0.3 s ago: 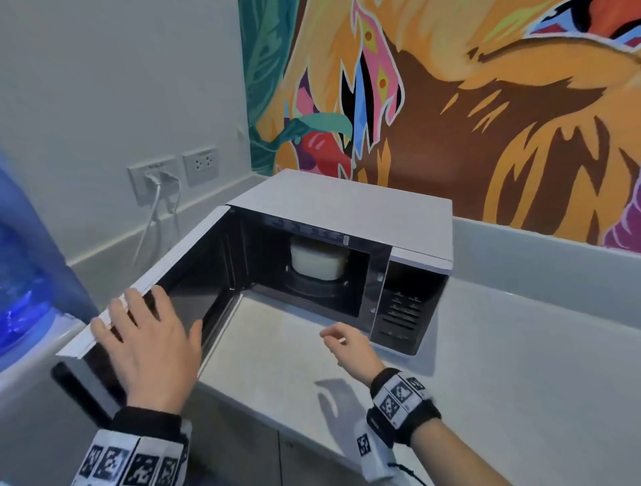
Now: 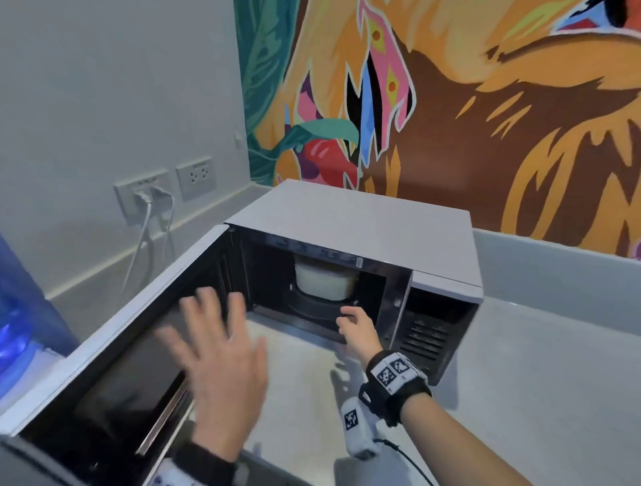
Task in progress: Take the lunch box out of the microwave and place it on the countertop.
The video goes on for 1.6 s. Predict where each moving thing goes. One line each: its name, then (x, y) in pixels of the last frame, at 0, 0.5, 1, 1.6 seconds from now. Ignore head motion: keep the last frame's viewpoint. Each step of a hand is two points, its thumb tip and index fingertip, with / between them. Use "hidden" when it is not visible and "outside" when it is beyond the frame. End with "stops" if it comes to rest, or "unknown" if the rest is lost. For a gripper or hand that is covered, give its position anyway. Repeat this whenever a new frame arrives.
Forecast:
round translucent lunch box: (325, 279) (325, 283) (322, 284) (412, 410)
left hand: (257, 346)/(235, 306) (299, 273)/(295, 278) (309, 266)/(301, 273) (399, 411)/(356, 371)

